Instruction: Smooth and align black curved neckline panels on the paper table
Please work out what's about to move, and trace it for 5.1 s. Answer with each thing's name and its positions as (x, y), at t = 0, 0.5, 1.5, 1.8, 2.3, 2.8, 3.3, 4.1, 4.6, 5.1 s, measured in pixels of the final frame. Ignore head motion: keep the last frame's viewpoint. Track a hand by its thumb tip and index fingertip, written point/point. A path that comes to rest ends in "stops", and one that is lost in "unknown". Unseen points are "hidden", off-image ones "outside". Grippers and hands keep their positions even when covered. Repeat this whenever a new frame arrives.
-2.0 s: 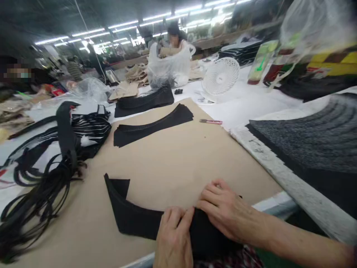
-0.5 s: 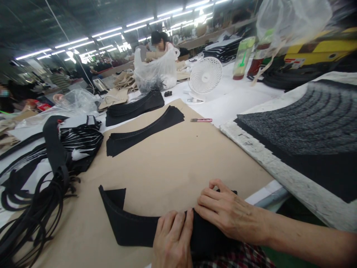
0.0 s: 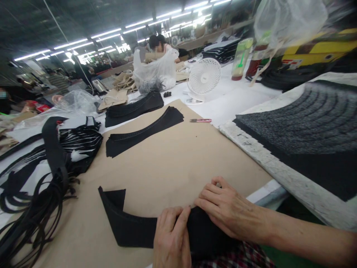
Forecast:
black curved neckline panel: (167, 232) (168, 232) (170, 233) (172, 233) (172, 232) (174, 236) (172, 240) (171, 249) (176, 229) (178, 218)
left hand: (181, 223)/(190, 207) (186, 224)/(197, 207) (191, 229)/(198, 206) (194, 229)/(200, 208) (189, 230)/(197, 209) (181, 225)/(187, 211) (182, 229)/(189, 233) (187, 241)/(190, 246) (148, 225)/(149, 226) (139, 207)/(145, 201)
right hand: (207, 209)/(198, 209) (210, 208)/(203, 211) (220, 211)/(201, 208) (223, 210)/(202, 205) (225, 205)/(203, 204) (202, 216)/(197, 214) (195, 224)/(200, 229) (195, 233)/(204, 244) (208, 200)/(220, 205) (208, 188)/(213, 194)

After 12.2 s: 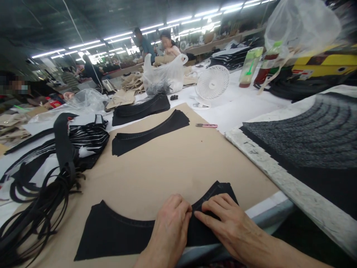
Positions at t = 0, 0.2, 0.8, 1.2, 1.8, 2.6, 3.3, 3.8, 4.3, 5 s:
left hand: (186, 210)/(193, 217) (186, 209)/(193, 216) (188, 213)/(195, 213) (180, 214)/(192, 216) (187, 211)/(195, 213) (180, 198)/(184, 204) (186, 204)/(192, 211) (187, 209)/(189, 201) (188, 233)/(194, 210) (187, 237)/(192, 212)
right hand: (213, 219)/(196, 218) (214, 220)/(196, 215) (213, 221)/(201, 221) (214, 222)/(197, 215) (212, 223)/(197, 215) (212, 223)/(197, 217) (212, 223)/(197, 216) (213, 221)/(199, 219) (203, 208)/(203, 211) (197, 204)/(198, 213)

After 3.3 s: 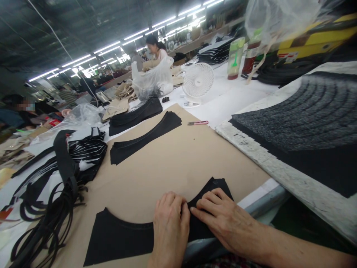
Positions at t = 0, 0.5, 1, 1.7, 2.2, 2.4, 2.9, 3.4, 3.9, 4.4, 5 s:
left hand: (180, 203)/(187, 209) (181, 208)/(183, 199) (184, 231)/(188, 208) (182, 234)/(186, 210) (184, 231)/(187, 208) (185, 231)/(187, 208) (184, 237)/(187, 212) (182, 238)/(186, 214) (181, 239)/(184, 215) (181, 240)/(185, 215) (177, 231)/(181, 212)
right hand: (206, 219)/(192, 213) (206, 216)/(193, 215) (196, 204)/(196, 207) (191, 202)/(193, 210) (190, 199)/(193, 205) (187, 198)/(191, 202) (193, 206)/(187, 207) (192, 201)/(191, 208) (189, 208)/(186, 211) (189, 205)/(192, 213) (193, 205)/(192, 214)

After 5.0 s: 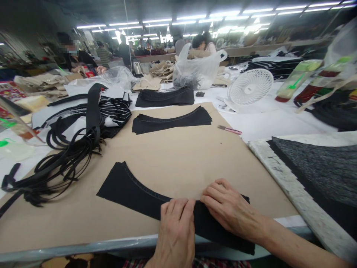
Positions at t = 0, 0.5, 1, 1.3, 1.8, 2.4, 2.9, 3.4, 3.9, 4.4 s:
left hand: (189, 216)/(198, 202) (191, 209)/(201, 201) (196, 206)/(204, 203) (193, 212)/(203, 203) (191, 210)/(202, 201) (189, 219)/(201, 201) (193, 219)/(201, 203) stops
right hand: (211, 202)/(205, 209) (210, 206)/(203, 204) (210, 201)/(203, 205) (211, 202)/(207, 211) (210, 203)/(205, 209) (216, 204)/(205, 204) (219, 206)/(205, 207) (224, 211)/(204, 205) (225, 215)/(203, 203) (228, 212)/(204, 204)

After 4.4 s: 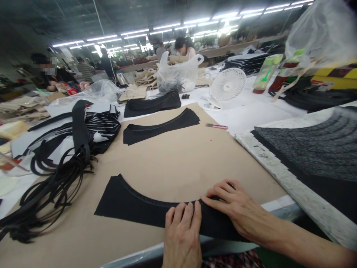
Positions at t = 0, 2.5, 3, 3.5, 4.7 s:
black curved neckline panel: (173, 217) (147, 202) (163, 143) (158, 120) (179, 123)
left hand: (193, 222)/(200, 202) (120, 185)/(120, 183) (134, 155)/(137, 143) (136, 138)/(136, 137) (247, 166)/(256, 157)

